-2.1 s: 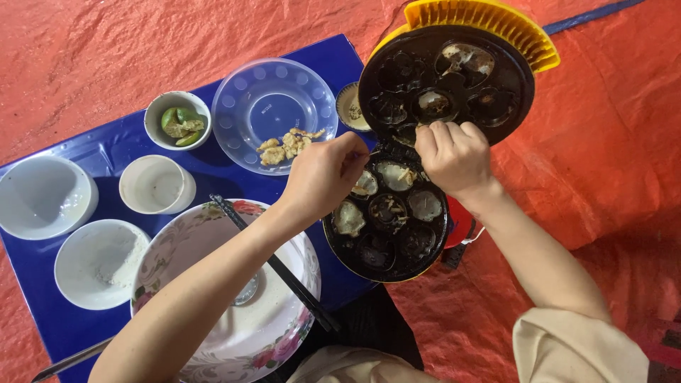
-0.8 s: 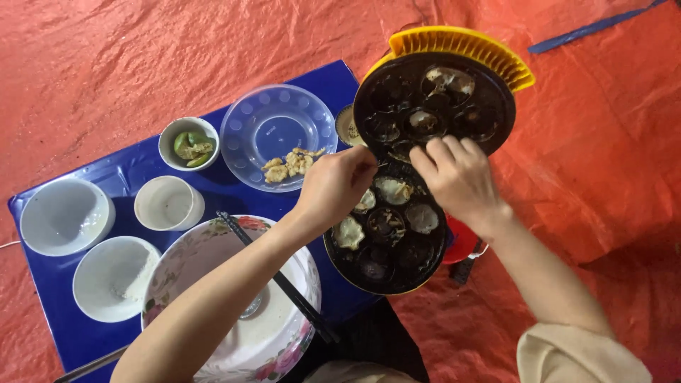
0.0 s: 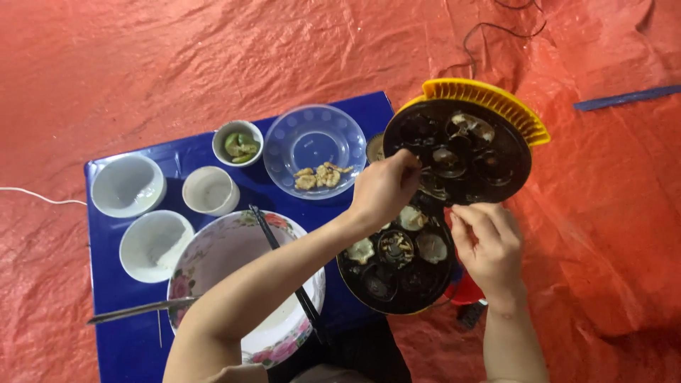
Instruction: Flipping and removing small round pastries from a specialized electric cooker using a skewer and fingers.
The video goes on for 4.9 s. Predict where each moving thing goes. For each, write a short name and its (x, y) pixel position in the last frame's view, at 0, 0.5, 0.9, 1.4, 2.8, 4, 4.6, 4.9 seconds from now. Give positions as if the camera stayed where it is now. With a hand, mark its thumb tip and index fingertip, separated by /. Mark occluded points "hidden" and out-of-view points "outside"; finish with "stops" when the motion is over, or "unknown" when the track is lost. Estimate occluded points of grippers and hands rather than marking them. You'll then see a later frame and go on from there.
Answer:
thin wooden skewer: (425, 168) (428, 173) (437, 165) (450, 154) hidden hidden hidden hidden
left hand: (416, 176)/(416, 168) (416, 179)/(418, 174) (426, 158)/(426, 161) (442, 150)/(436, 160) (427, 150)/(425, 156) (429, 154)/(428, 157) stops
right hand: (455, 213)/(452, 208) (455, 222)/(454, 220) (494, 194)/(504, 178) (508, 126)/(521, 101) (499, 124)/(522, 103) stops

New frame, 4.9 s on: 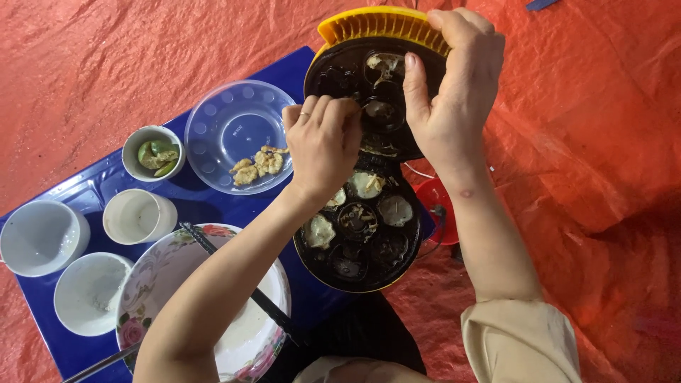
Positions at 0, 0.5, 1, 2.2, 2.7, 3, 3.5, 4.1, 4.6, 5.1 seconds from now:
left hand: (354, 111)/(356, 111) (361, 101)/(358, 109) (362, 99)/(363, 108) (379, 108)/(377, 120) (352, 113)/(350, 121) (353, 111)/(352, 120) (356, 110)/(351, 122) (351, 108)/(350, 127) (351, 107)/(350, 122) (356, 112)/(352, 129)

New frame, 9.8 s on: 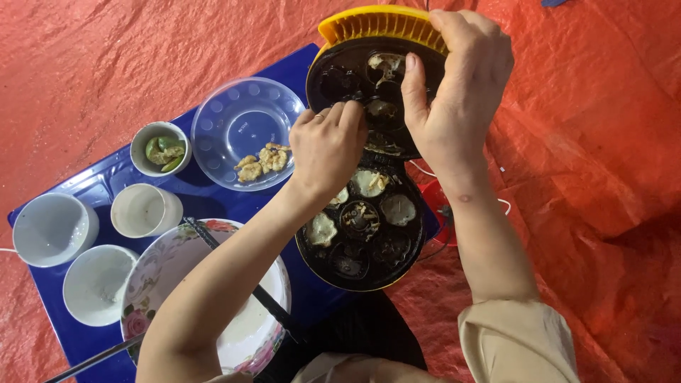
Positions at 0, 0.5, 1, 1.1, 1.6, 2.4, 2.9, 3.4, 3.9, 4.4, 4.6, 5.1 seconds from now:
left hand: (353, 114)/(351, 126) (357, 106)/(356, 122) (357, 111)/(357, 127) (358, 107)/(357, 126) (368, 101)/(363, 120) (367, 100)/(367, 115) (363, 101)/(368, 115) (367, 100)/(367, 117) (361, 102)/(370, 117) (358, 102)/(370, 116) (358, 102)/(370, 118) (379, 122)/(378, 129)

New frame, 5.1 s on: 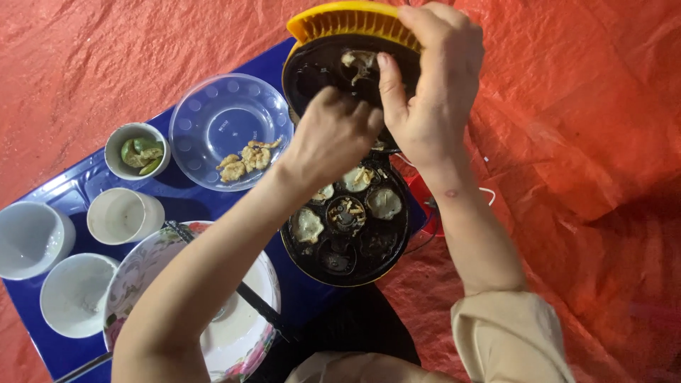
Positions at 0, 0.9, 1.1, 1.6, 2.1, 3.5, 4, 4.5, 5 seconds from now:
left hand: (363, 115)/(362, 122) (336, 99)/(334, 116) (340, 100)/(336, 113) (345, 135)/(341, 146) (312, 206)/(305, 219) (341, 314)/(347, 289) (334, 312)/(336, 309) (313, 301)/(316, 302) (317, 303)/(315, 301)
right hand: (388, 51)/(406, 13) (394, 48)/(416, 11) (394, 48)/(416, 11) (390, 57)/(410, 7) (376, 91)/(386, 55) (363, 205)/(325, 195) (374, 193)/(362, 181) (376, 131)/(360, 94) (367, 110)/(364, 94)

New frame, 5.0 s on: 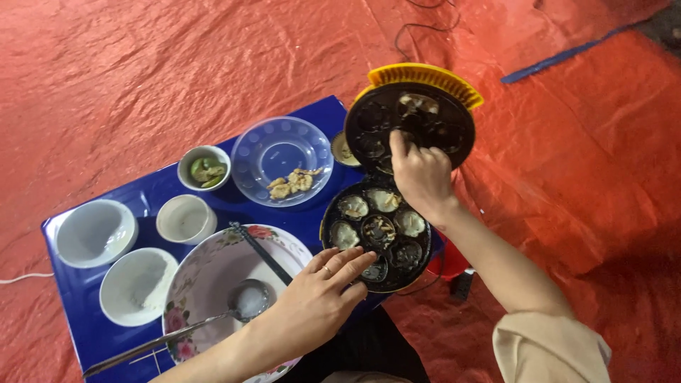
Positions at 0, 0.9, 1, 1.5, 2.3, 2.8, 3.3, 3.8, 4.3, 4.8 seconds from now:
left hand: (359, 295)/(357, 294) (355, 291)/(352, 290) (353, 291)/(351, 291) (349, 291)/(345, 295) stops

